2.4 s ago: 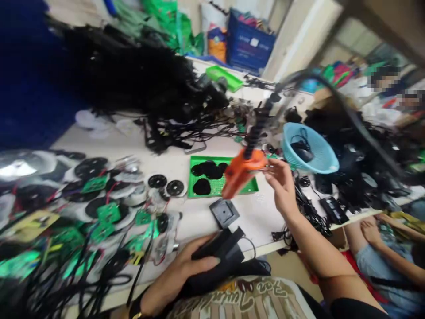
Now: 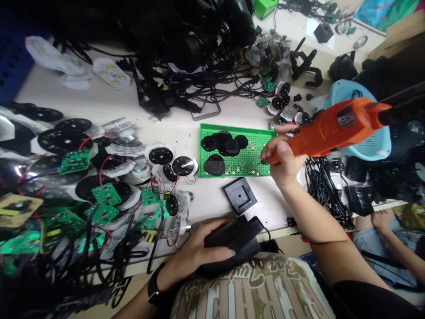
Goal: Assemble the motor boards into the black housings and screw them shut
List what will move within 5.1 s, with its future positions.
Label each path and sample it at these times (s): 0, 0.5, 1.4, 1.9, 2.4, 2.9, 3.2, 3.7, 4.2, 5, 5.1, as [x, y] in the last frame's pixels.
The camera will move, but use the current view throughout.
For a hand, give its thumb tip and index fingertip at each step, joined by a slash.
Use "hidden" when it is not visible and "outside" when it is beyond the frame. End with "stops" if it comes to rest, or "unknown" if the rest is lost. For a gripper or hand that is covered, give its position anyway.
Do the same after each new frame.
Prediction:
orange electric screwdriver: [322, 135] [317, 145] [355, 165] [351, 227] [399, 306] outside outside outside outside outside outside
black plastic housing: [232, 243] [234, 243] [239, 246] [257, 280] [265, 304] [265, 304] [260, 294] [254, 294] stops
left hand: [233, 253]/[239, 220] [232, 252]/[237, 223] [238, 261]/[242, 221] outside/[255, 242] outside/[264, 264] outside/[265, 268] [261, 315]/[262, 267] [259, 299]/[261, 265] [259, 298]/[261, 265] [259, 296]/[260, 268] [259, 295]/[259, 270]
right hand: [279, 143]/[276, 136] [279, 152]/[280, 143] [328, 162]/[311, 153] [329, 245]/[296, 216] outside/[318, 278] outside/[336, 294] unknown

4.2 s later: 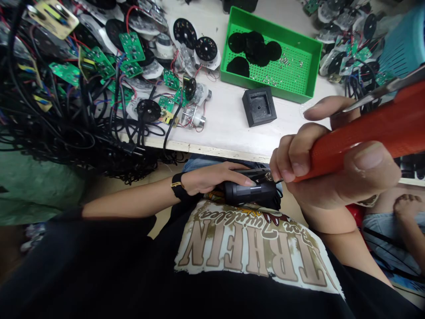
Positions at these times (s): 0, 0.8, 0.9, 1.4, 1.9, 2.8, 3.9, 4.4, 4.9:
orange electric screwdriver: [372, 131] [373, 105] [374, 97] [365, 76] [357, 87] hidden hidden hidden hidden
black plastic housing: [250, 189] [251, 189] [251, 189] [251, 190] [251, 193] [256, 174] outside hidden hidden
left hand: [256, 186]/[263, 176] [256, 185]/[262, 177] [256, 185]/[260, 179] [253, 184]/[255, 179] [251, 189]/[247, 185] [247, 190]/[255, 165] [261, 137]/[285, 147] unknown

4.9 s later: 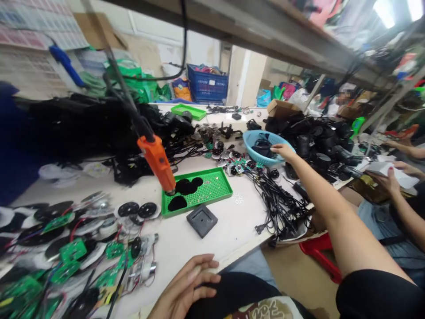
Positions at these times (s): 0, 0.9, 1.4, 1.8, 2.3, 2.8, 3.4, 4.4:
motor and circuit board assembly with black disc and cord: hidden hidden hidden [233, 169] [233, 169] [239, 168] [228, 148] [218, 227]
left hand: [201, 264]/[215, 258] [185, 272]/[187, 268] unknown
right hand: [271, 144]/[273, 146] [211, 233]/[203, 217] [238, 189]/[235, 178] [262, 195]/[264, 184] [259, 189]/[253, 189] [276, 175]/[270, 171] [260, 195]/[252, 186] [222, 234]/[216, 214]

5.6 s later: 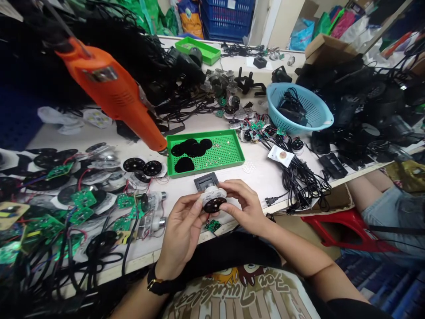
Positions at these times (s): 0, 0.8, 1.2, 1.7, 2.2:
motor and circuit board assembly with black disc and cord: [213, 202] [218, 198] [213, 193] [209, 188] [208, 193]
small white snack packet: [281, 156] [281, 156] [281, 156] [284, 153] [295, 163]
left hand: [202, 202]/[199, 198] [207, 196]/[205, 191] [208, 189]/[203, 187] [205, 187]/[200, 184] [202, 195]/[199, 188]
right hand: [221, 206]/[218, 186] [229, 197]/[225, 185] [234, 188]/[231, 173] [282, 157]/[285, 149] [300, 173]/[294, 165]

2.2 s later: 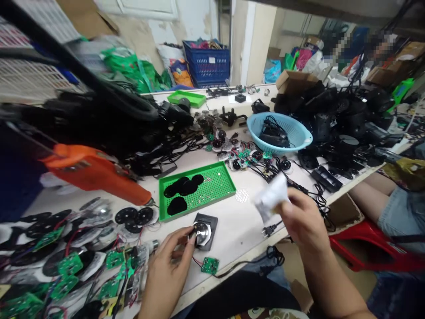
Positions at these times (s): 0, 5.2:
small white snack packet: [272, 198] [261, 251]
left hand: [195, 238]/[193, 230] [255, 225]/[242, 211]
right hand: [281, 204]/[275, 195] [276, 243]/[269, 211]

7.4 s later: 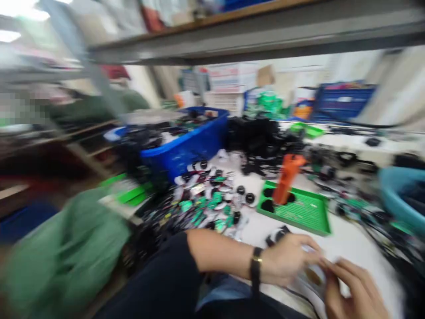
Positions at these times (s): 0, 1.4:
small white snack packet: [311, 280] [307, 258]
left hand: [339, 260]/[322, 259] [328, 247]/[306, 249]

